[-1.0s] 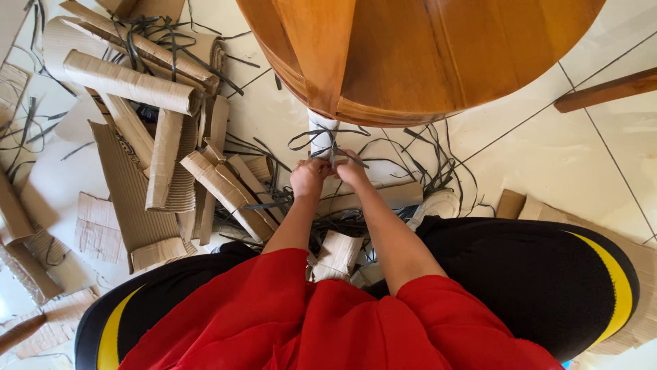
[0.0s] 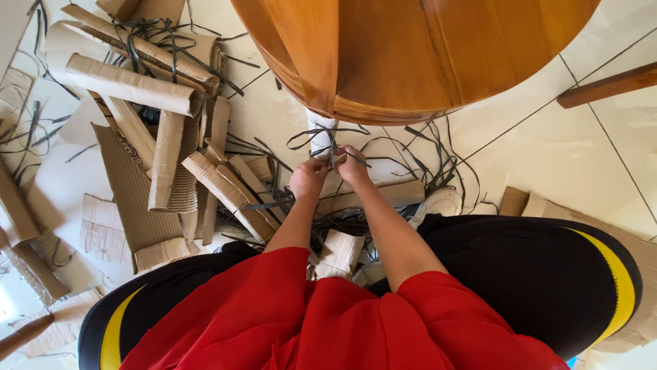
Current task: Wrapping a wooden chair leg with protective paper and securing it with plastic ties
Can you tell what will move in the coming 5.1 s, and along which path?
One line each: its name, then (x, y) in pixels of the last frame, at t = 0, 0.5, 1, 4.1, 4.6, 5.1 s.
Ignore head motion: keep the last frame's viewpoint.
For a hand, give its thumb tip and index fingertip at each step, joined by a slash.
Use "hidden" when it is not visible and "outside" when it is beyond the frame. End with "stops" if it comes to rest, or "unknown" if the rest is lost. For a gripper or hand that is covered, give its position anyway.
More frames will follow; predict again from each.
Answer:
black plastic tie: (333, 155) (331, 155) (328, 148) (319, 151) stops
left hand: (323, 169)/(323, 167) (319, 173)/(314, 175) (304, 166)/(299, 164) (316, 179)/(311, 169) (317, 183)/(313, 173) (313, 177)/(312, 166)
right hand: (337, 166)/(336, 155) (344, 154)/(344, 155) (340, 164)/(340, 166) unknown

